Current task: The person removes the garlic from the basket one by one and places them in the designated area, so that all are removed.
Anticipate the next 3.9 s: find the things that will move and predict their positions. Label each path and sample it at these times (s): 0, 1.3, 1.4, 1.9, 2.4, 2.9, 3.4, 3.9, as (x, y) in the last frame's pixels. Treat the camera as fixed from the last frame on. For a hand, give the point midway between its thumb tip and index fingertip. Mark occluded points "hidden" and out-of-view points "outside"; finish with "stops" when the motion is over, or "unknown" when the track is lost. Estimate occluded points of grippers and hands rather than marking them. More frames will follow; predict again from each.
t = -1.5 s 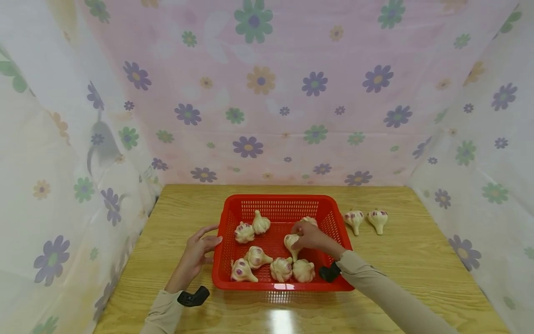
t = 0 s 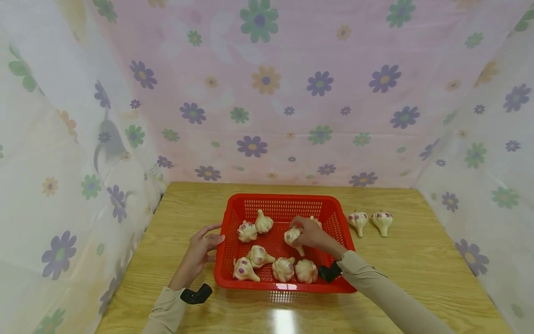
white garlic bulb with purple spots: (294, 238) (322, 222) (327, 221) (345, 217) (358, 216) (372, 215) (388, 216) (398, 218)
right hand: (297, 238) (327, 220) (330, 219) (349, 212) (362, 212) (376, 211) (391, 213) (400, 214)

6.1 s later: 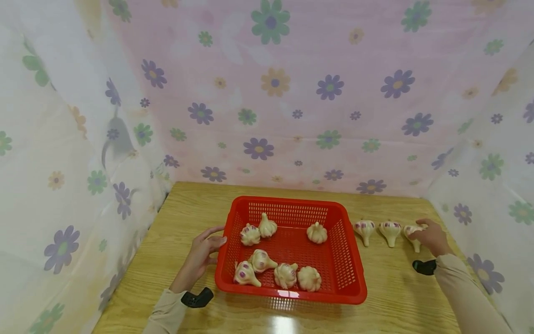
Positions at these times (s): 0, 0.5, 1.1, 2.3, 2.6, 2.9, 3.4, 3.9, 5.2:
right hand: (423, 229) (424, 227) (430, 224) (359, 206) (340, 212) (324, 217) (304, 223) (283, 235) (264, 263)

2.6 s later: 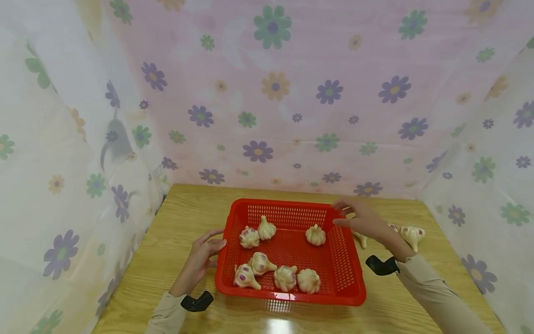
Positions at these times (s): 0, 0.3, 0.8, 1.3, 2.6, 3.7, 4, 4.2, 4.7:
white garlic bulb with purple spots: (261, 264) (261, 264) (261, 264) (261, 264) (261, 262) (283, 237) (292, 234) (299, 231) (315, 227)
right hand: (340, 215) (324, 219) (304, 225) (284, 237) (264, 266) (285, 241) (295, 237) (302, 235) (320, 229)

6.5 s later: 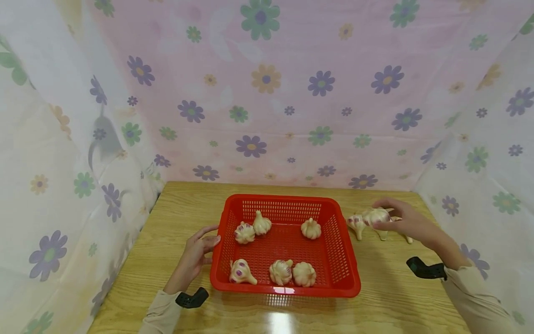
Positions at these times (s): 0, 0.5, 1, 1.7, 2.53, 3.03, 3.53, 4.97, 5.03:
white garlic bulb with purple spots: (377, 218) (395, 218) (415, 222) (433, 225) (434, 230) (432, 231) stops
right hand: (381, 216) (400, 215) (421, 219) (435, 222) stops

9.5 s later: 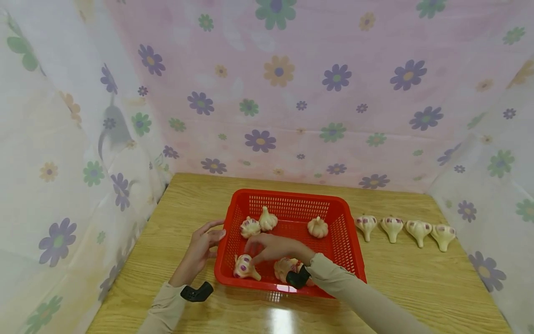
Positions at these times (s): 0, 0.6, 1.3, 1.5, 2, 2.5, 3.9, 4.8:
white garlic bulb with purple spots: (245, 267) (245, 267) (250, 267) (252, 266) (260, 258) (265, 243) (319, 223) (340, 225)
right hand: (254, 260) (251, 267) (253, 269) (255, 267) (263, 259) (268, 245) (324, 223) (348, 223)

